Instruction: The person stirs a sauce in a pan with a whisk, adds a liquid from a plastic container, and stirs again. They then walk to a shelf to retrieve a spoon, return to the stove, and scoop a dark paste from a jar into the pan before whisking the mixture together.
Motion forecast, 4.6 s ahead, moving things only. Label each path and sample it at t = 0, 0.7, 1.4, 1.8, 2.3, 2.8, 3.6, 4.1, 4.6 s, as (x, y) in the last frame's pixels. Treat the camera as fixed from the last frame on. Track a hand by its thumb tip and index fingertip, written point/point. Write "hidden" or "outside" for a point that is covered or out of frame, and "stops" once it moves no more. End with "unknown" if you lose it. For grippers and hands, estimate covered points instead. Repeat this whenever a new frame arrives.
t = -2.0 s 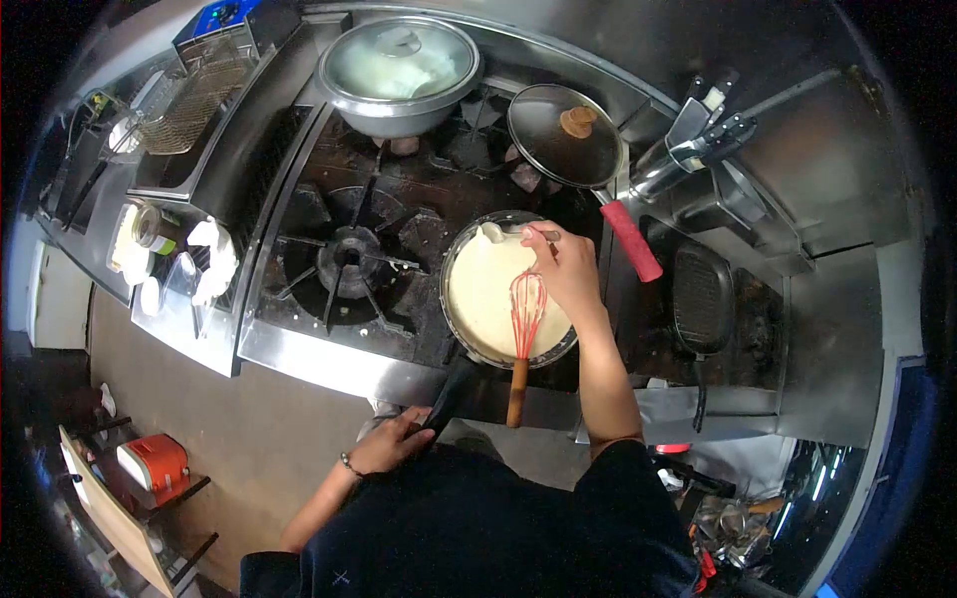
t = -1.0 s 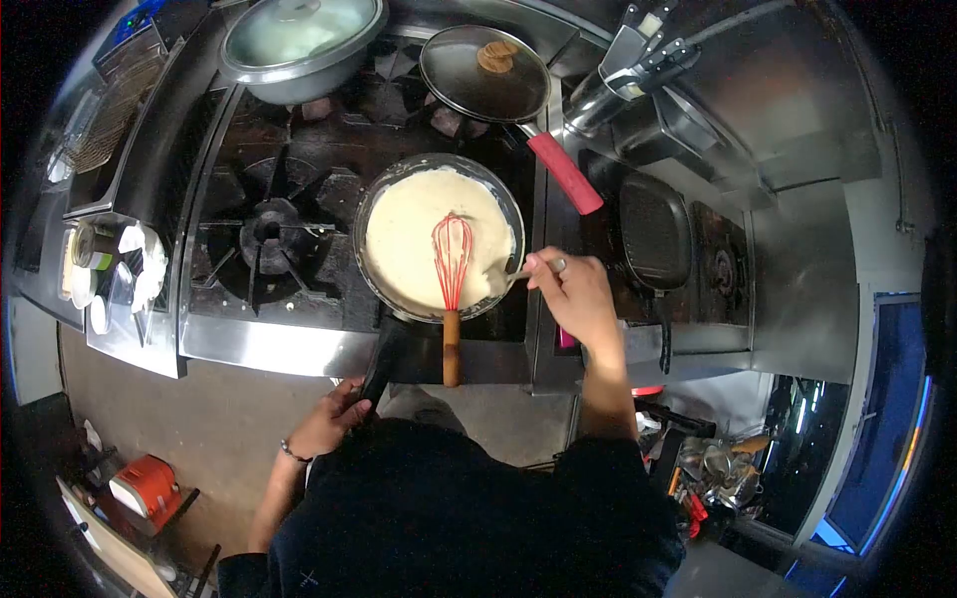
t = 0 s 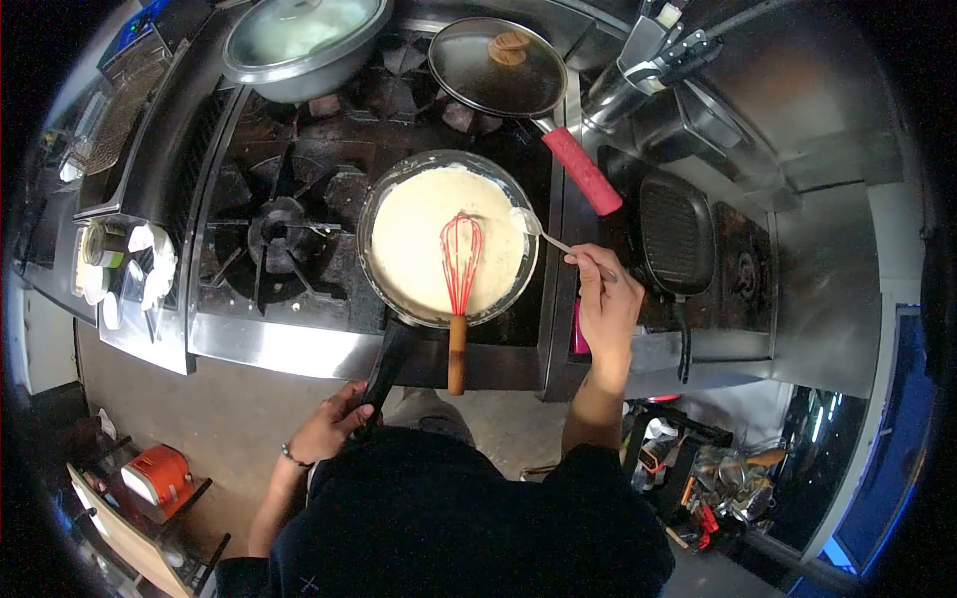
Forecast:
red whisk with wooden handle: (459, 302) (459, 302) (459, 302) (459, 302) (459, 302) (459, 302) (453, 300) (444, 331) (478, 303)
long metal spoon: (558, 244) (553, 246) (578, 243) (561, 242) (597, 451) (290, 403) (110, 339) (122, 331) (110, 358)
left hand: (369, 409)/(371, 387) (371, 409)/(370, 384) (371, 410)/(369, 385) (370, 409)/(367, 387) (369, 410)/(368, 385) (355, 379)/(379, 355) (140, 329)/(140, 332) (144, 333)/(131, 332) (280, 459)/(283, 439)
right hand: (581, 256)/(580, 252) (578, 232)/(566, 239) (617, 244)/(599, 250) (645, 206)/(622, 219) (674, 237)/(649, 317) (410, 375)/(400, 373) (428, 384)/(434, 340) (444, 390)/(449, 364) (471, 352)/(480, 339)

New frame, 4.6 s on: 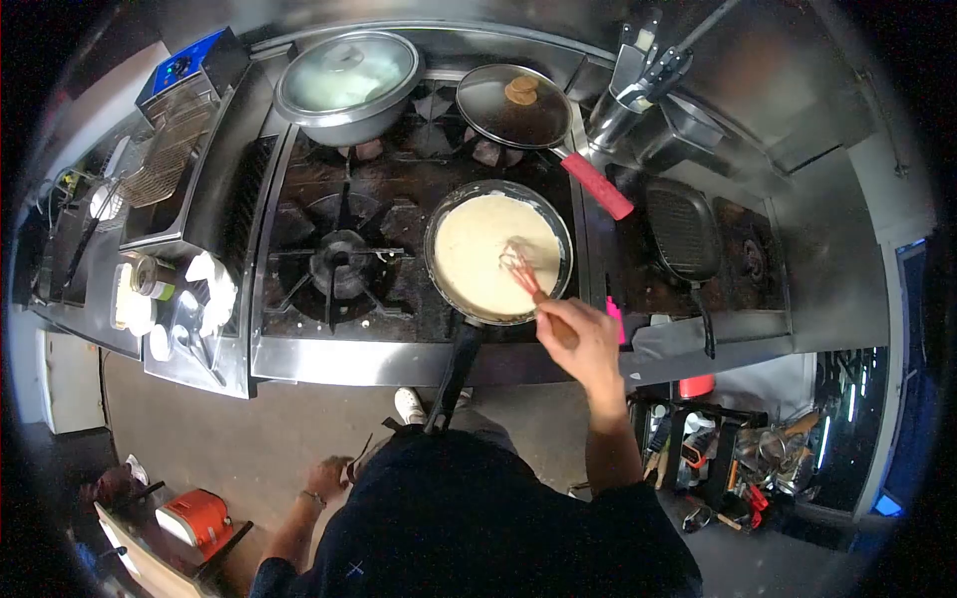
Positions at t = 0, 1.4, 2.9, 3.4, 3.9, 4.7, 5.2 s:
red whisk with wooden handle: (537, 293) (494, 282) (524, 312) (539, 264) (570, 271) (534, 251) (576, 266)
left hand: (344, 477)/(347, 457) (377, 475)/(375, 457) (372, 475)/(370, 455) (376, 481)/(371, 457) (376, 484)/(374, 462) (383, 480)/(380, 458) (381, 483)/(382, 463)
right hand: (541, 325)/(547, 313) (509, 310)/(516, 304) (539, 322)/(540, 314) (562, 275)/(562, 278) (587, 271)/(582, 273) (561, 258)/(557, 264) (593, 260)/(587, 262)

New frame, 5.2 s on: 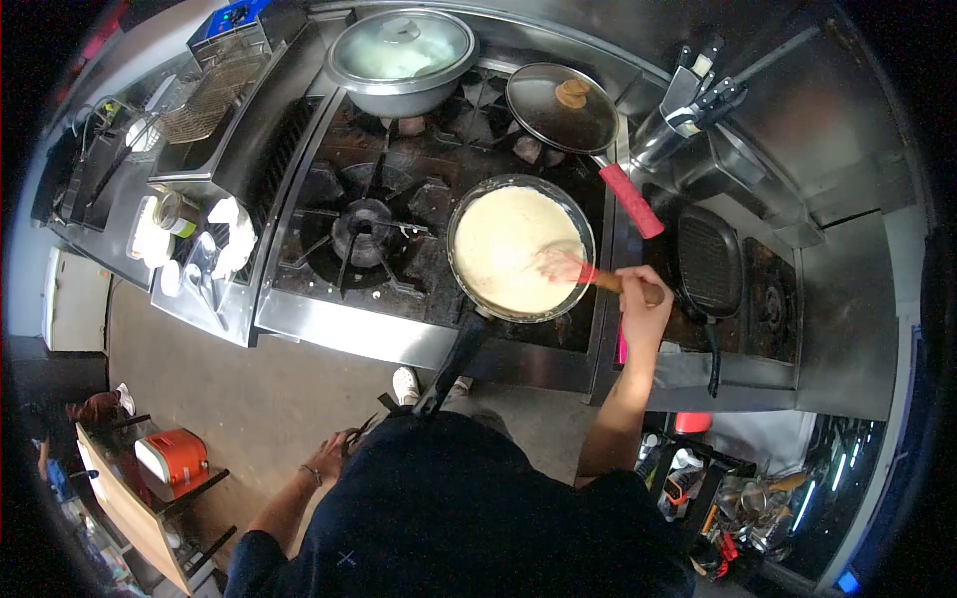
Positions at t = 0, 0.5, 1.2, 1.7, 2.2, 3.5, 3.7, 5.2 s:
red whisk with wooden handle: (597, 277) (564, 276) (566, 289) (610, 273) (648, 274) (572, 296) (531, 308) (533, 334)
left hand: (361, 455)/(366, 436) (364, 453)/(367, 432) (365, 454)/(365, 432) (386, 379)/(388, 368) (456, 357)/(442, 373) (430, 392)/(437, 391) (447, 385)/(455, 383) (496, 378)/(498, 371)
right hand: (614, 272)/(608, 273) (599, 282)/(593, 284) (602, 280)/(593, 285) (646, 289)/(635, 288) (669, 287)/(661, 280) (574, 322)/(576, 316) (547, 330)/(549, 323) (548, 363)/(553, 343)

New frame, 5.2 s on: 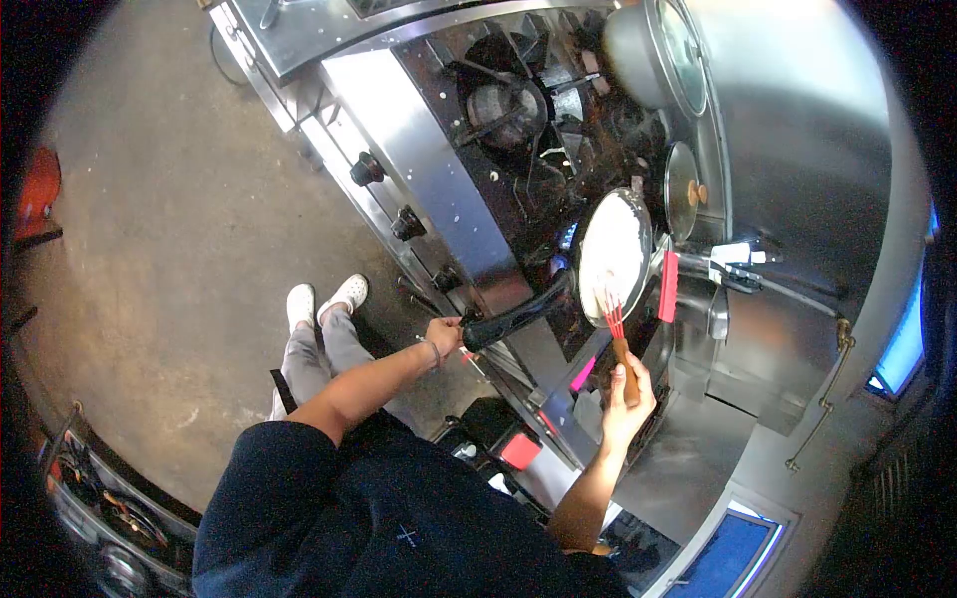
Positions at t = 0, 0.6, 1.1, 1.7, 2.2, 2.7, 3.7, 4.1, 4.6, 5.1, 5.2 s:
red whisk with wooden handle: (618, 336) (622, 343) (643, 349) (656, 358) (646, 358) (625, 350) (637, 308) (627, 336) (617, 333) (592, 312) (593, 312)
left hand: (466, 330)/(470, 323) (463, 328)/(470, 319) (461, 322)/(465, 315) (462, 322)/(466, 317) (464, 330)/(463, 331) (527, 337)/(516, 348) (512, 354)/(494, 362) (508, 355)/(495, 356) (503, 343)/(490, 342) (510, 344)/(490, 329) (513, 340)/(494, 326)
right hand: (620, 367)/(628, 354) (626, 372)/(635, 360) (644, 387)/(652, 375) (658, 400)/(669, 386) (646, 397)/(658, 384) (637, 370)/(646, 362) (638, 334)/(651, 330) (629, 350)/(645, 344) (602, 370)/(625, 358) (568, 359)/(595, 334) (569, 362)/(598, 335)

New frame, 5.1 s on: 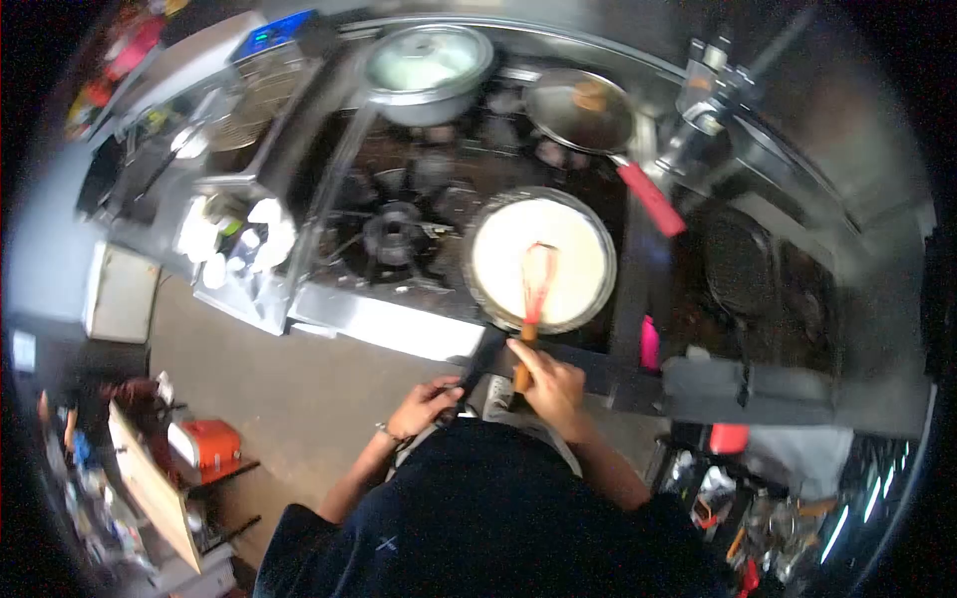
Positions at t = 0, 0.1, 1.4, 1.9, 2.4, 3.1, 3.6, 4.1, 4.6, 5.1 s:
long metal spoon: (246, 291) (246, 291) (246, 291) (242, 285) (237, 277) (237, 304) (310, 323) (367, 338) (361, 325) (388, 300)
glass jar of dark paste: hidden hidden (205, 214) (175, 227) (156, 282) (196, 284) (286, 286) (321, 286) (307, 284) (309, 278)
left hand: (457, 391)/(460, 385) (456, 388)/(460, 381) (231, 211)/(208, 210) (204, 226)/(182, 221) (183, 280)/(158, 275) (234, 303)/(195, 261) (325, 322)/(278, 244) (357, 327)/(311, 239) (343, 323)/(296, 238) (342, 319)/(304, 241)
right hand: (527, 372)/(516, 341) (527, 374)/(516, 340) (243, 313)/(254, 301) (248, 305)/(258, 301) (248, 293)/(247, 298) (265, 331)/(264, 321) (357, 409)/(343, 389) (427, 403)/(411, 386) (439, 371)/(428, 357) (483, 341)/(463, 329)

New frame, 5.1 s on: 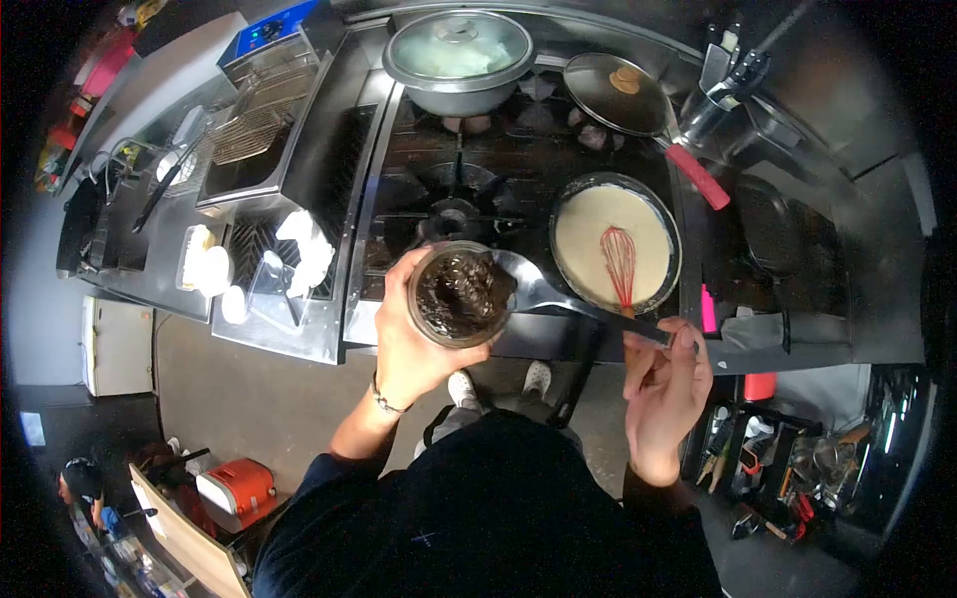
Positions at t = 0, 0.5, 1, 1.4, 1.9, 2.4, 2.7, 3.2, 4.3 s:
long metal spoon: (580, 306) (635, 279) (525, 351) (568, 317) (633, 269) (622, 268) (450, 256) (283, 303) (256, 306)
glass jar of dark paste: (459, 295) (463, 300) (472, 297) (479, 298) (455, 303) (426, 308) (318, 322) (193, 271) (231, 235)
left hand: (491, 337)/(429, 249) (491, 339)/(440, 264) (497, 340)/(437, 253) (499, 340)/(450, 258) (482, 341)/(430, 265) (457, 347)/(396, 275) (351, 346)/(293, 302) (215, 268)/(184, 266) (254, 237)/(219, 234)
right hand: (695, 331)/(661, 323) (716, 326)/(689, 314) (647, 403)/(630, 381) (687, 332)/(655, 324) (652, 295)/(650, 287) (668, 287)/(663, 276) (547, 255)/(529, 252) (340, 296)/(337, 295) (307, 356)/(298, 334)

